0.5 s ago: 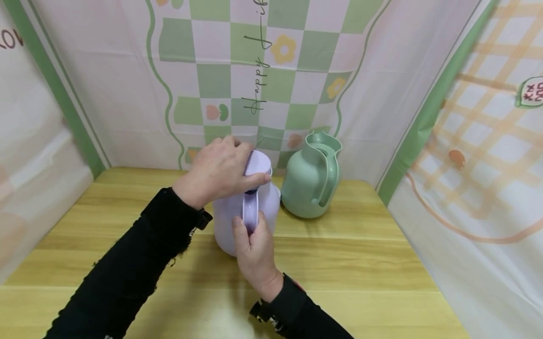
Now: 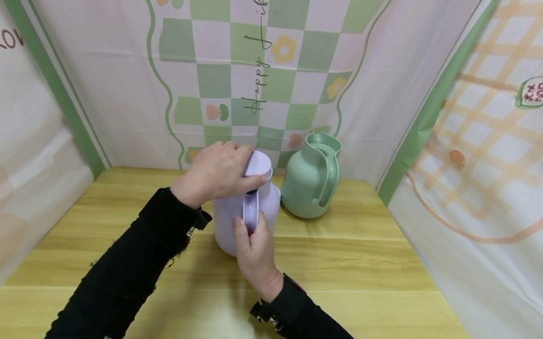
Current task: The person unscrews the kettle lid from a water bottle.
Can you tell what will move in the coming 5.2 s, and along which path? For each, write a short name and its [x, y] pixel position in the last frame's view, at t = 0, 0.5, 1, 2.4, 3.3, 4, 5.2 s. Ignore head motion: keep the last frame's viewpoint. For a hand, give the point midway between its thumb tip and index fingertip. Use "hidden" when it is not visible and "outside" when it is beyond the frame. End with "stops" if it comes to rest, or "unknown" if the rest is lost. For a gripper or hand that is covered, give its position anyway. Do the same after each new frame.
purple thermos kettle: [246, 209] [246, 210] [247, 209] [247, 206] [246, 206] [243, 200] [228, 182]
purple and grey kettle lid: [254, 167] [253, 166] [254, 163] [216, 148] [193, 175] [184, 186] [176, 194]
left hand: [268, 169] [269, 168] [270, 163] [221, 137] [196, 166] [186, 180] [183, 200]
right hand: [251, 213] [250, 212] [250, 212] [250, 217] [250, 217] [245, 210] [232, 188]

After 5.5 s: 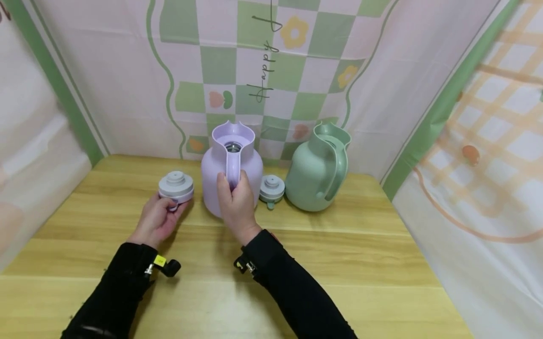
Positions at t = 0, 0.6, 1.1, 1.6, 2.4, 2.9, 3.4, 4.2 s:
purple and grey kettle lid: [176, 187] [177, 189] [179, 187] [181, 182] [186, 182] stops
left hand: [184, 194] [184, 196] [186, 196] [188, 190] [195, 191] [198, 195] [199, 197] [200, 203]
right hand: [235, 177] [231, 169] [234, 163] stops

